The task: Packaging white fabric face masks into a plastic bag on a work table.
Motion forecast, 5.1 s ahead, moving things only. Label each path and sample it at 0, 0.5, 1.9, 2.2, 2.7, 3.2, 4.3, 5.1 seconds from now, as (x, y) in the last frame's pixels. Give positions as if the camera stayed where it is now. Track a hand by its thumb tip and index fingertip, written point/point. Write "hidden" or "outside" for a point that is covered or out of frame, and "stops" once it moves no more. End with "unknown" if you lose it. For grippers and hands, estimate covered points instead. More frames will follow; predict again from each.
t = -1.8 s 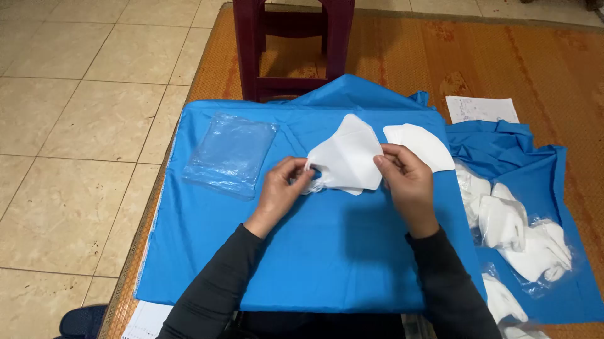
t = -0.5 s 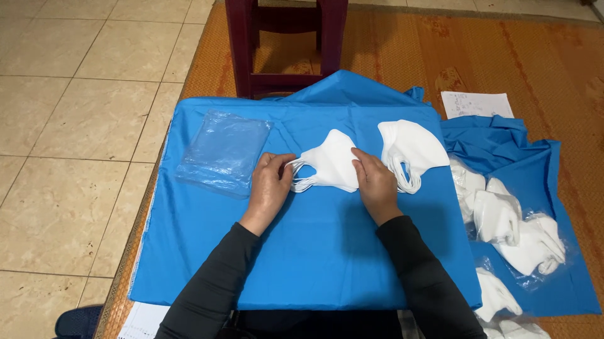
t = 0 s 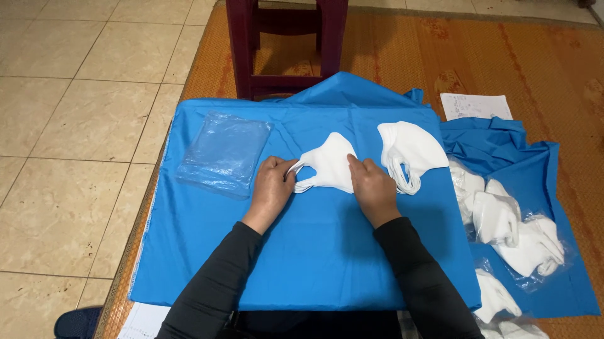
white fabric face mask: (413, 147) (413, 147) (417, 142) (422, 143) (368, 152) (336, 155) (333, 161) (335, 166)
left hand: (292, 175)/(297, 163) (298, 174)/(294, 159) (297, 168)/(290, 155) (300, 167)/(292, 150) (313, 180)/(308, 140) (293, 167)/(295, 152) (299, 173)/(293, 157) (301, 164)/(292, 154)
right hand: (352, 167)/(350, 157) (361, 165)/(357, 152) (439, 142)/(443, 134) (447, 137)/(450, 135) (396, 146)/(397, 137) (364, 156)/(364, 139) (360, 163)/(352, 148) (419, 152)/(441, 132)

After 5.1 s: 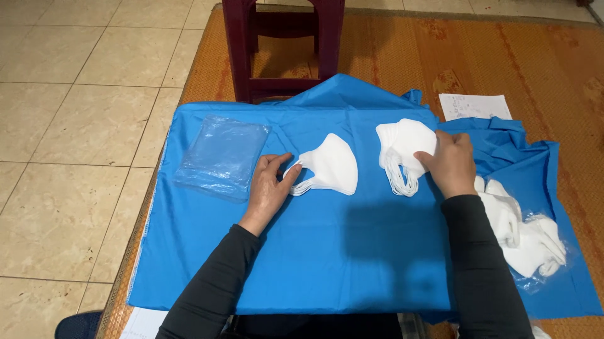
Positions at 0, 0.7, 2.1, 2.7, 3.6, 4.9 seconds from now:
white fabric face mask: (412, 144) (362, 144) (331, 165) (333, 165) (333, 165) hidden
white fabric face mask: hidden hidden (406, 148) (406, 148) (411, 147) (332, 166)
left hand: (299, 167)/(290, 157) (299, 169)/(302, 143) (288, 178)/(295, 165) (298, 171)/(289, 156) (298, 169)/(290, 154) (296, 178)/(295, 162)
right hand: (418, 153)/(439, 133) (391, 140)/(390, 133) (352, 168)/(343, 159) (410, 150)/(421, 128) (434, 145)/(434, 140) (351, 169)/(349, 152)

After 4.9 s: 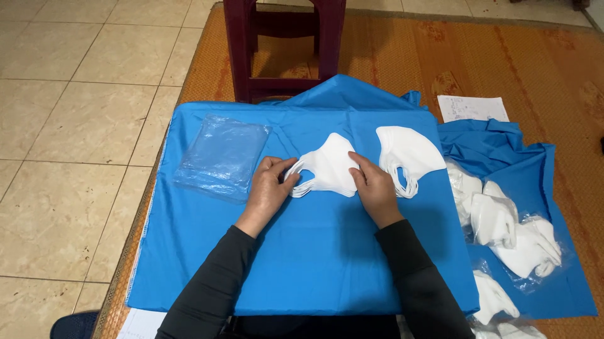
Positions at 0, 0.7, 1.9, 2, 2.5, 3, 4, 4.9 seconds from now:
white fabric face mask: (412, 151) (412, 151) (409, 150) (408, 151) (341, 152) (333, 158) (331, 165) (334, 164)
left hand: (296, 177)/(294, 160) (295, 178)/(293, 160) (301, 171)/(292, 156) (301, 171)/(291, 156) (313, 183)/(298, 143) (291, 170)/(293, 156) (293, 177)/(295, 161) (302, 169)/(290, 153)
right hand: (351, 168)/(349, 151) (358, 165)/(355, 154) (430, 154)/(437, 149) (433, 149)/(437, 148) (370, 158)/(370, 149) (357, 163)/(358, 146) (354, 169)/(349, 158) (419, 162)/(437, 148)

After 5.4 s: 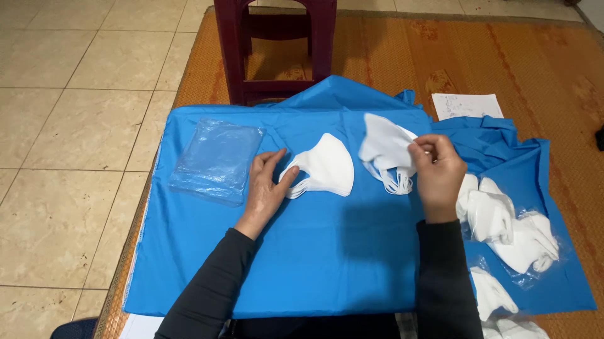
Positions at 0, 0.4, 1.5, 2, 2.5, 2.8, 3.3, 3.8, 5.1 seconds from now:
white fabric face mask: (388, 144) (328, 155) (326, 153) (322, 150) (323, 149) (327, 150) (328, 162) (327, 166) (326, 170)
left hand: (297, 169)/(284, 150) (305, 178)/(299, 166) (282, 167)/(278, 156) (268, 163)/(268, 151) (257, 156)/(262, 150) (284, 165)/(281, 169) (292, 176)/(278, 182) (285, 180)/(292, 164) (294, 173)/(286, 158)
right hand: (414, 145)/(418, 141) (357, 160)/(359, 144) (349, 164)/(356, 145) (346, 168)/(356, 146) (345, 169)/(356, 147) (351, 164)/(360, 142) (352, 169)/(352, 151) (349, 171)/(343, 160) (416, 160)/(431, 144)

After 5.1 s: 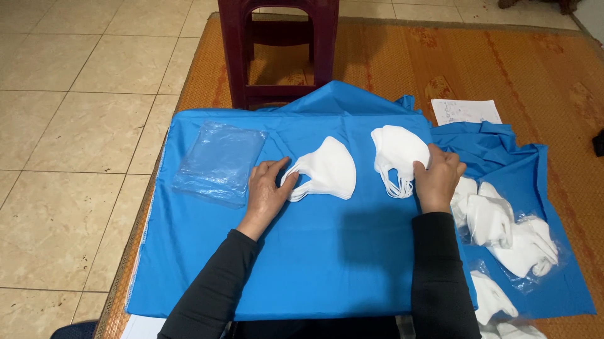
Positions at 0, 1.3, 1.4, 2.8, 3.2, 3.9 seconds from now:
white fabric face mask: (403, 150) (383, 147) (356, 154) (328, 166) stops
left hand: (296, 175)/(288, 160) (300, 175)/(292, 149) (309, 188)/(300, 148) (293, 180)/(293, 162) stops
right hand: (416, 163)/(431, 147) (412, 152)/(414, 147) (389, 163)/(390, 156) (350, 173)/(344, 158) (352, 174)/(345, 164) (354, 177)/(347, 164)

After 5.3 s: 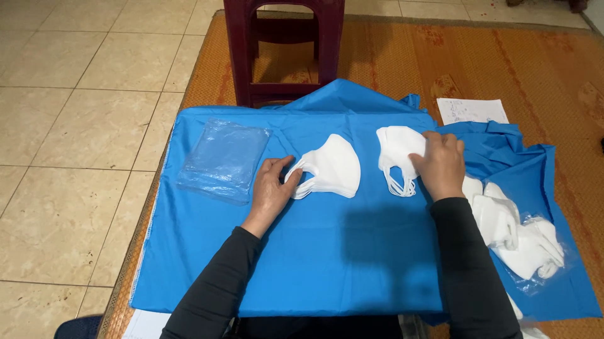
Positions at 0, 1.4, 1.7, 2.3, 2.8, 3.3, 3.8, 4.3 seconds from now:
white fabric face mask: (403, 149) (334, 160) stops
white fabric face mask: hidden (404, 150) (404, 150) (404, 150) (404, 150) (401, 146) (403, 148) (379, 145)
left hand: (299, 171)/(291, 158) (294, 174)/(294, 159) (297, 178)/(295, 160) (297, 177)/(295, 161) (303, 171)/(291, 158) (302, 171)/(292, 159) (303, 172)/(292, 158) (304, 173)/(306, 153)
right hand: (413, 156)/(428, 136) (355, 165)/(357, 149) (353, 165)/(351, 152) (355, 169)/(351, 158) (408, 155)/(423, 132) (411, 157)/(427, 134) (422, 147)/(426, 142) (402, 149)/(402, 138)

